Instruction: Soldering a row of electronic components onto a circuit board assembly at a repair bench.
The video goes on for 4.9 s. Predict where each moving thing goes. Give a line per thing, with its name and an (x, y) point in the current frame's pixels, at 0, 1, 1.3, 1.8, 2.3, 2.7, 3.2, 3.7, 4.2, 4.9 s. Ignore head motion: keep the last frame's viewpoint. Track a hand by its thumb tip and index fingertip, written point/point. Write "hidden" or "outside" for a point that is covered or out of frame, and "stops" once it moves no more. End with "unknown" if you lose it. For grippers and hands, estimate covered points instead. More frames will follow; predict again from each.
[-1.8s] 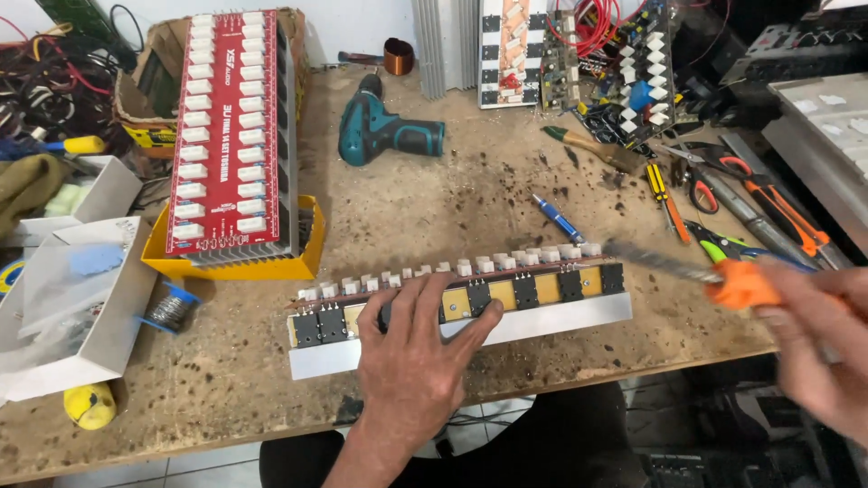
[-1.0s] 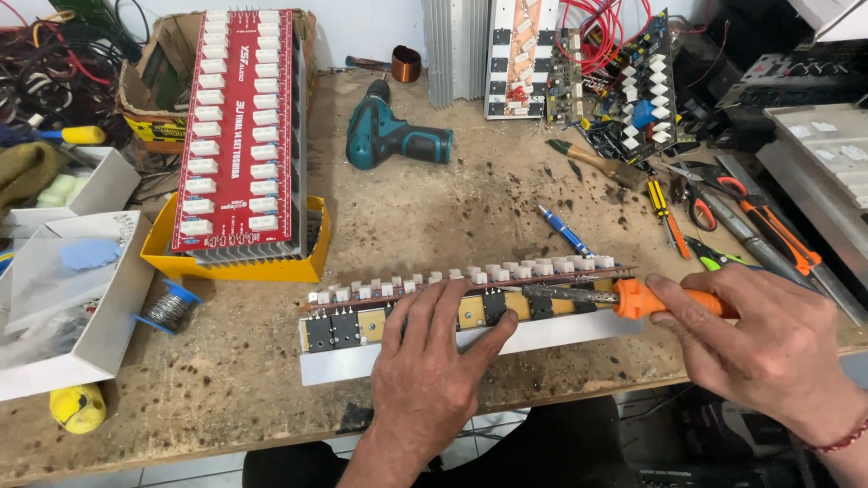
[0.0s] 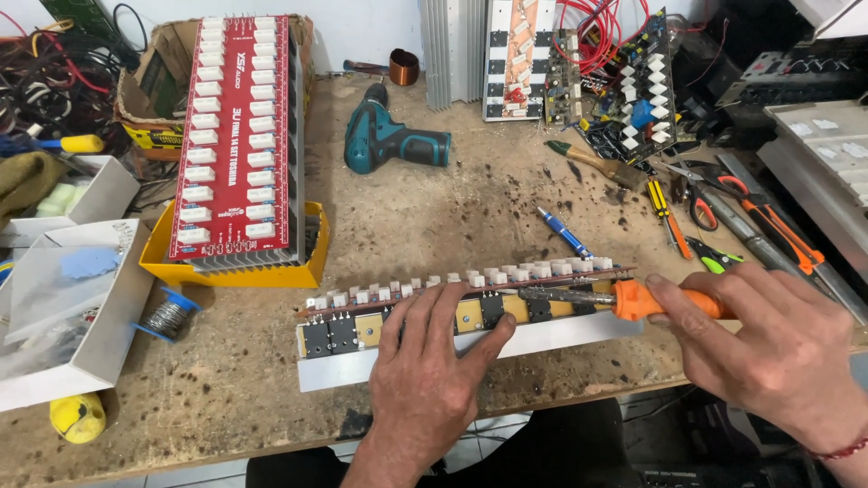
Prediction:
orange-handled soldering iron: (624, 300) (617, 299) (618, 299) (628, 304) (613, 306) (613, 307) (612, 307) (653, 310) (659, 309) (683, 294)
long circuit board assembly on aluminium heatsink with black transistors and yellow pads: (465, 323) (465, 322) (466, 322) (465, 324) (467, 324) (467, 325) (468, 325) (469, 323) (476, 320) (484, 321)
left hand: (451, 342)/(511, 314) (453, 342)/(510, 314) (456, 337)/(512, 311) (462, 338)/(513, 310) (464, 338)/(513, 313) (462, 341)/(511, 314) (465, 343)/(513, 315) (474, 337)/(515, 316) (470, 331)/(496, 297) (460, 349)/(458, 291)
right hand: (664, 305)/(651, 281) (662, 299)/(642, 283) (678, 294)/(639, 282) (676, 309)/(655, 288) (652, 305)/(638, 286) (667, 294)/(638, 289) (665, 300)/(637, 288) (694, 320)/(687, 292) (700, 320)/(696, 290) (711, 312)/(718, 287)

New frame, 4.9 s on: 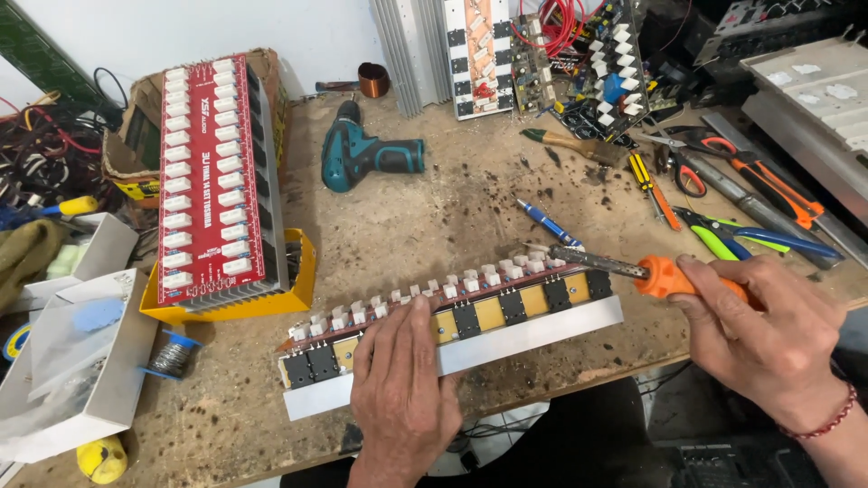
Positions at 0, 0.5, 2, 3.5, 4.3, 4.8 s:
orange-handled soldering iron: (651, 274) (626, 299) (588, 307) (609, 319) (597, 313) (593, 311)
left hand: (433, 357)/(418, 303) (432, 353)/(480, 315) (432, 351)/(482, 320) (435, 353)/(483, 326) (429, 352)/(481, 322) (444, 360)/(455, 341)
right hand: (681, 289)/(684, 263) (665, 307)/(658, 280) (622, 305)/(614, 295) (651, 322)/(634, 306) (632, 305)/(620, 296) (638, 299)/(617, 298)

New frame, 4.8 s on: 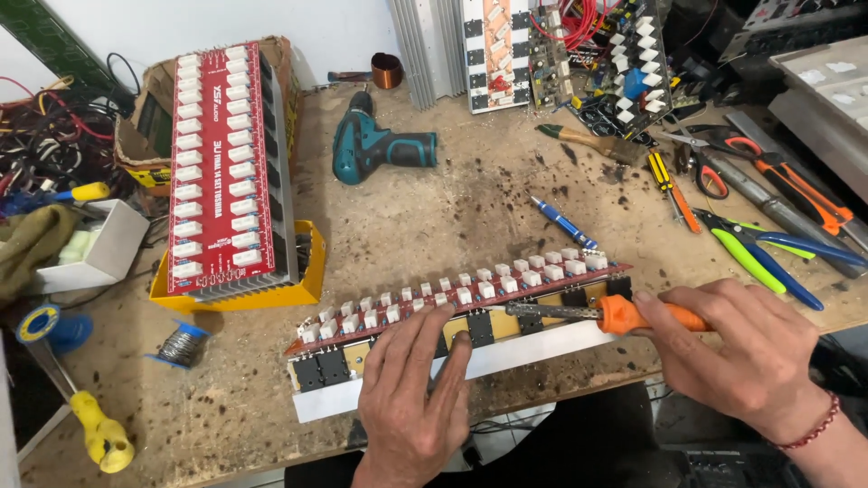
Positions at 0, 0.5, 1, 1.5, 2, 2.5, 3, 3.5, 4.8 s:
left hand: (454, 360)/(466, 340) (459, 356)/(464, 335) (452, 358)/(461, 336) (453, 357)/(462, 333) (443, 352)/(475, 327) (443, 354)/(497, 322) stops
right hand: (658, 304)/(636, 302) (646, 306)/(635, 296) (653, 304)/(636, 297) (657, 303)/(629, 300) (652, 317)/(644, 296) (652, 304)/(638, 296) (653, 304)/(635, 296) (647, 305)/(630, 296) (631, 311)/(619, 300)

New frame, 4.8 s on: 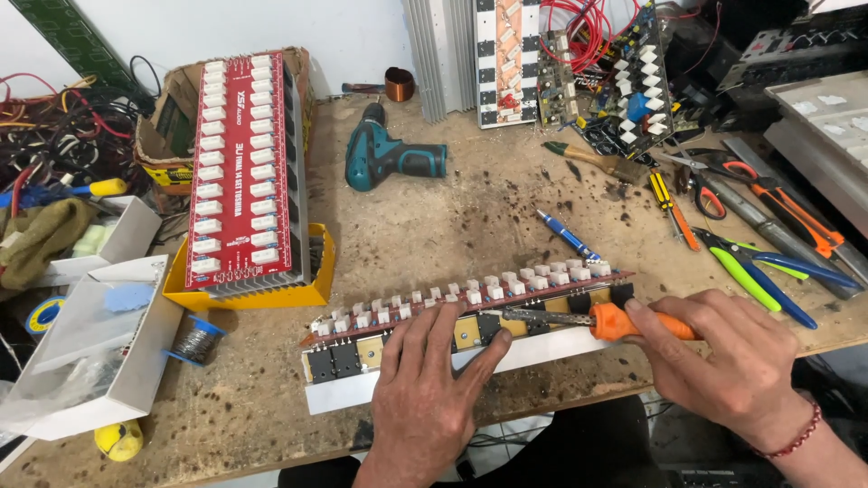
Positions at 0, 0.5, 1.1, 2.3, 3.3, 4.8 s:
orange-handled soldering iron: (602, 321) (600, 320) (660, 317) (649, 272) (646, 274) (660, 315)
left hand: (460, 357)/(507, 328) (460, 357)/(507, 329) (453, 354)/(507, 323) (489, 372)/(469, 313) (529, 366)/(494, 294) (525, 364)/(557, 318)
right hand: (635, 317)/(625, 306) (641, 312)/(627, 306) (696, 328)/(694, 308) (620, 319)/(629, 315) (619, 319)/(625, 307) (693, 323)/(694, 297)

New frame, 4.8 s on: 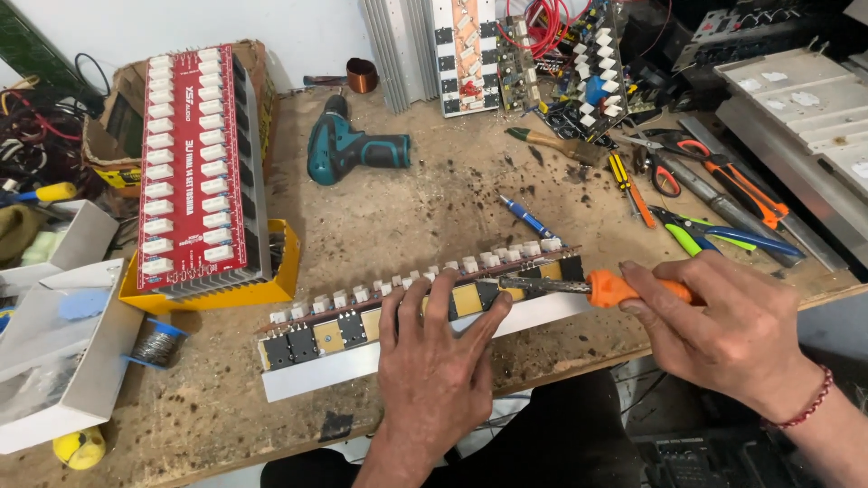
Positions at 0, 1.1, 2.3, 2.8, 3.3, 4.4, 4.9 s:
right hand: (629, 294)/(628, 269) (632, 289)/(630, 271) (635, 285)/(637, 271) (642, 283)/(638, 273) (639, 290)/(643, 270) (640, 285)/(643, 270) (650, 275)/(644, 271)

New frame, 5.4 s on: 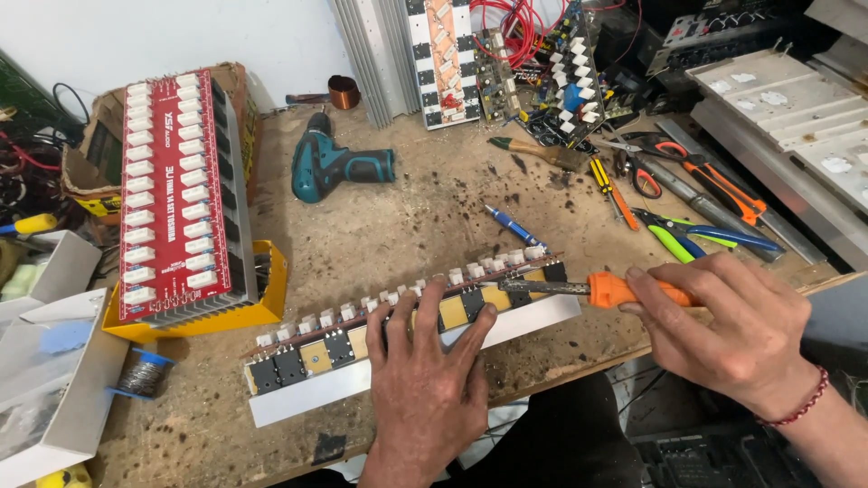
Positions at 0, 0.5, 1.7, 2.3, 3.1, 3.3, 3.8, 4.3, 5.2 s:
orange-handled soldering iron: (598, 289) (587, 292) (597, 289) (582, 294) (606, 287) (610, 286) (610, 263) (607, 262) (617, 300)
left hand: (474, 364)/(490, 311) (473, 367)/(492, 310) (489, 372)/(476, 311) (487, 369)/(474, 311) (478, 369)/(464, 320) (478, 371)/(465, 317) (466, 366)/(435, 307) (462, 364)/(429, 305) (498, 378)/(474, 287)
right hand: (630, 292)/(633, 277) (617, 291)/(619, 278) (630, 288)/(629, 274) (608, 295)/(612, 280) (636, 297)/(638, 275) (635, 298)/(643, 271) (624, 299)/(619, 289) (569, 309)/(568, 301) (566, 339)/(564, 334)

